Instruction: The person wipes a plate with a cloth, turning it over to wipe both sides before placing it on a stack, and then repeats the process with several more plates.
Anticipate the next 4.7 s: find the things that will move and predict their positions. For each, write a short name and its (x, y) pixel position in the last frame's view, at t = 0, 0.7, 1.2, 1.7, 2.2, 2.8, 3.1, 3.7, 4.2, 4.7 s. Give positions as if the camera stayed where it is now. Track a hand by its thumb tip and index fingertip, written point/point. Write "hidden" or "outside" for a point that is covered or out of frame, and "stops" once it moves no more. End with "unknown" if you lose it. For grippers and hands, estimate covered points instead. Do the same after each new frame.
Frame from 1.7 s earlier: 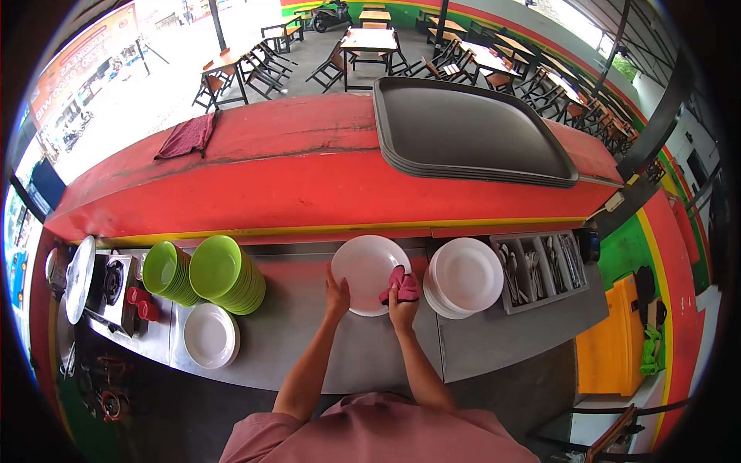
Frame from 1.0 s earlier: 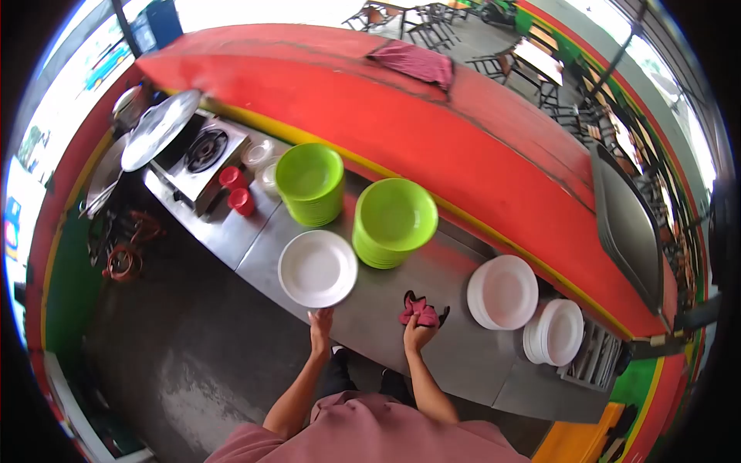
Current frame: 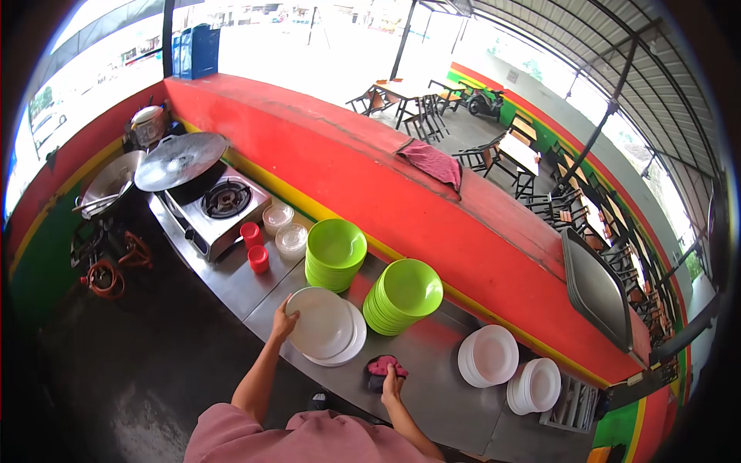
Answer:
pink and black cloth: (383, 369) (396, 356) (415, 383) (462, 374) (384, 383) (431, 365) (392, 370) (461, 364) (398, 363) (414, 365)
white plate: (318, 323) (364, 369) (429, 375) (432, 404) (383, 368) (392, 390) (403, 367) (396, 367) (405, 372) (402, 361)
left hand: (300, 311)/(292, 295) (343, 339)/(353, 346) (411, 338)/(415, 357) (422, 359)/(422, 376) (351, 333)/(361, 348) (383, 349)/(384, 366) (379, 333)/(390, 347) (376, 331)/(374, 350) (382, 341)/(385, 350) (390, 330)/(381, 344)
right hand: (390, 364)/(393, 363) (382, 359)/(392, 350) (398, 398)/(420, 378) (452, 368)/(467, 357) (373, 403)/(381, 374) (427, 363)/(435, 355) (373, 372)/(381, 363) (455, 364)/(456, 366) (358, 388)/(379, 349) (381, 378)/(412, 353)

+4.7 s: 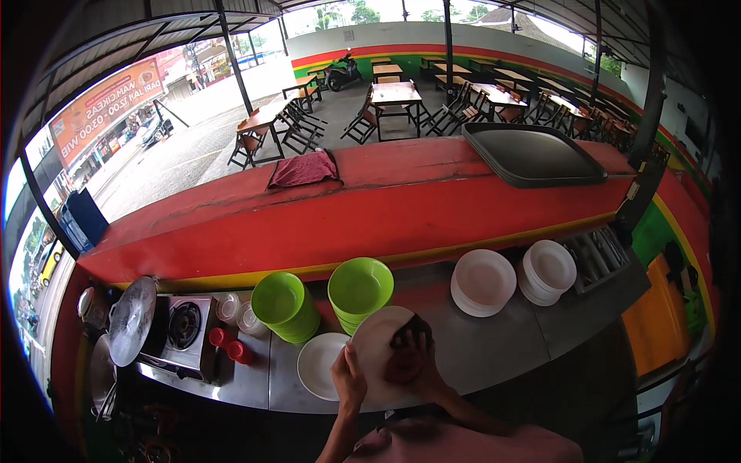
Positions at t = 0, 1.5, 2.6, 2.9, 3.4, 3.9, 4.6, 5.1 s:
pink and black cloth: (408, 350) (484, 291) (518, 277) (517, 295) (541, 282) (537, 292) (531, 289) (529, 308)
white plate: (390, 358) (484, 273) (520, 279) (504, 279) (523, 280) (529, 322) (520, 309) (520, 339)
left hand: (349, 346)/(356, 360) (454, 275)/(458, 287) (497, 279)/(496, 278) (480, 285)/(476, 283) (504, 279)/(494, 276) (531, 285)/(518, 294) (526, 296)/(509, 297) (522, 314)/(510, 314)
right hand: (390, 380)/(397, 342) (461, 326)/(468, 287) (503, 302)/(500, 273) (510, 328)/(498, 305) (531, 291)/(535, 267) (529, 297)/(526, 291) (526, 290)/(525, 282) (524, 312)/(519, 305)

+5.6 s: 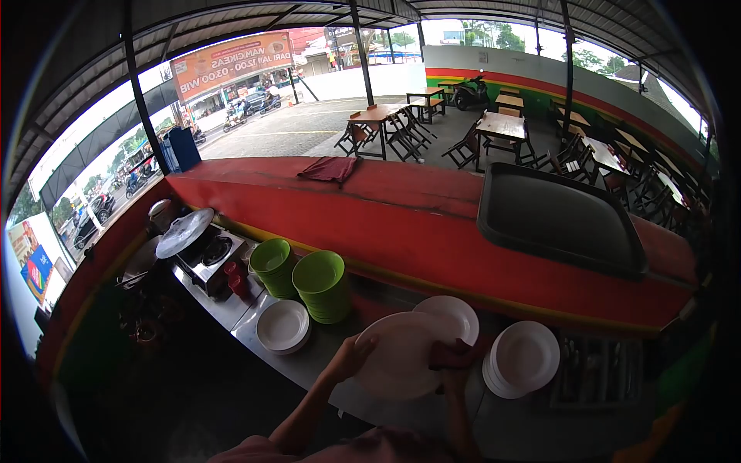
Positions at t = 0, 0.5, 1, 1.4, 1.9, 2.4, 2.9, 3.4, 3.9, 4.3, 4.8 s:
pink and black cloth: (450, 357) (457, 356) (422, 358) (418, 350) (421, 381) (440, 373) (443, 355) (446, 359) (446, 355) (450, 360) (445, 333)
white plate: (404, 354) (415, 369) (418, 333) (394, 321) (403, 340) (403, 350) (403, 371) (434, 347) (460, 318) (422, 336) (411, 362)
left hand: (380, 341)/(381, 335) (417, 351)/(417, 350) (386, 321)/(393, 325) (371, 315)/(374, 304) (363, 312)/(348, 291) (377, 320)/(382, 324) (415, 350)/(418, 346) (420, 342)/(413, 350) (417, 362)/(432, 346) (423, 309)/(426, 310) (418, 333)/(414, 340)
right hand: (444, 346)/(454, 342) (433, 348)/(460, 327) (381, 381)/(382, 346) (385, 378)/(393, 349) (432, 365)/(431, 363) (446, 353)/(449, 342) (423, 352)/(450, 326) (470, 324)/(456, 313) (489, 310)/(474, 300) (473, 312)/(466, 310) (424, 330)/(438, 298)

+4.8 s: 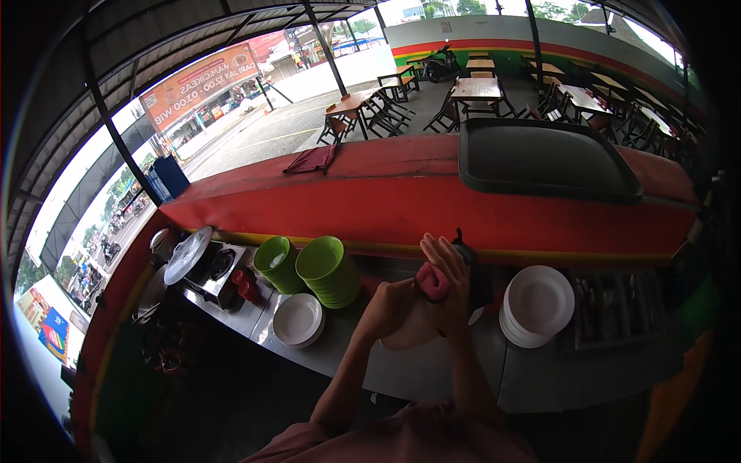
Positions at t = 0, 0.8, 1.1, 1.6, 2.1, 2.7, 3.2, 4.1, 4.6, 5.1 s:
pink and black cloth: (441, 278) (430, 297) (451, 294) (462, 310) (498, 279) (476, 295) (474, 316) (384, 331) (337, 332) (331, 329)
white plate: (416, 315) (416, 288) (420, 297) (433, 284) (446, 300) (437, 297) (444, 289) (453, 287) stops
left hand: (417, 285)/(415, 294) (397, 264)/(409, 277) (411, 279)/(407, 295) (368, 267)/(388, 290) (401, 293)/(423, 298) (408, 296)/(410, 290) (418, 295)/(413, 292) (369, 338)/(369, 337) (297, 309)/(302, 314) (271, 338)/(267, 341)
right hand: (421, 279)/(426, 244) (399, 285)/(417, 252) (457, 268)/(450, 250) (487, 270)/(473, 262) (511, 273)/(500, 268) (475, 278)/(481, 285) (476, 297)/(482, 304) (387, 316)/(386, 318) (362, 318)/(349, 328) (325, 342)/(329, 334)

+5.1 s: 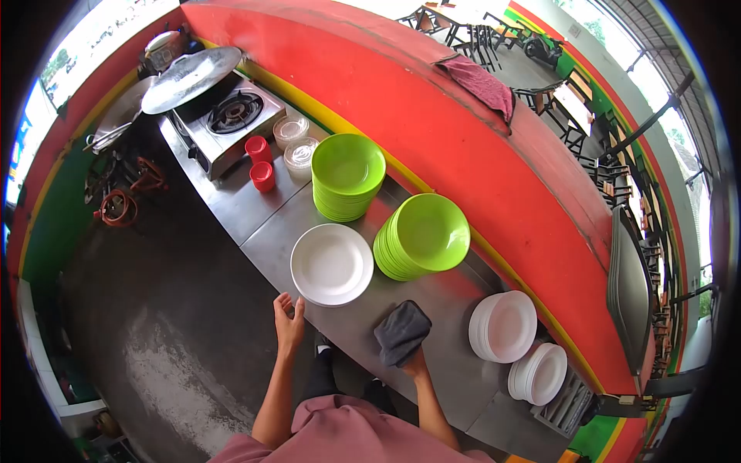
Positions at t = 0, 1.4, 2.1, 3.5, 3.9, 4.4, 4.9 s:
pink and black cloth: (402, 332) (373, 316) (427, 353) (491, 382) (493, 388) (516, 429) (501, 420)
white plate: (331, 264) (364, 335) (433, 356) (492, 419) (486, 384) (470, 422) (483, 420)
left hand: (302, 301)/(288, 293) (332, 312)/(342, 303) (428, 333)/(432, 324) (495, 432)/(496, 412) (492, 440)/(493, 418) (490, 430)/(476, 420) (502, 449)/(491, 440)
right hand: (390, 347)/(394, 334) (340, 329)/(342, 312) (389, 362)/(399, 343) (477, 382)/(485, 370) (494, 381)/(501, 369) (519, 423)/(526, 411) (502, 414)/(511, 405)

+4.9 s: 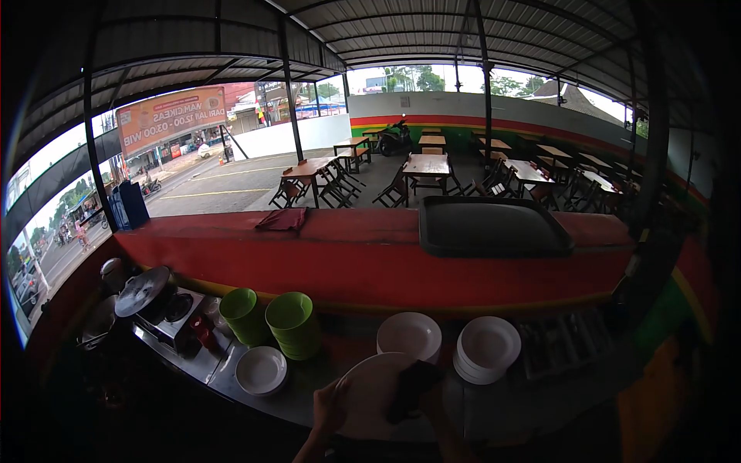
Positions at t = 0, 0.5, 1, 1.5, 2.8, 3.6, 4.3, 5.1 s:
pink and black cloth: (412, 390) (429, 394) (418, 386) (397, 394) (388, 384) (455, 391) (400, 387) (424, 408)
white plate: (382, 395) (390, 392) (374, 398) (369, 369) (394, 398) (410, 415) (384, 405) (409, 378)
left hand: (346, 380)/(349, 385) (342, 392)/(346, 390) (347, 384)/(352, 383) (338, 394)/(336, 382) (355, 380)/(363, 387) (357, 393)/(373, 394) (363, 385)/(361, 397) (370, 413)/(378, 416)
right hand: (405, 384)/(406, 373) (427, 384)/(429, 374) (418, 382)/(420, 369) (401, 379)/(397, 378) (366, 403)/(363, 382) (438, 401)/(443, 383) (387, 395)/(386, 381) (401, 390)/(403, 378)

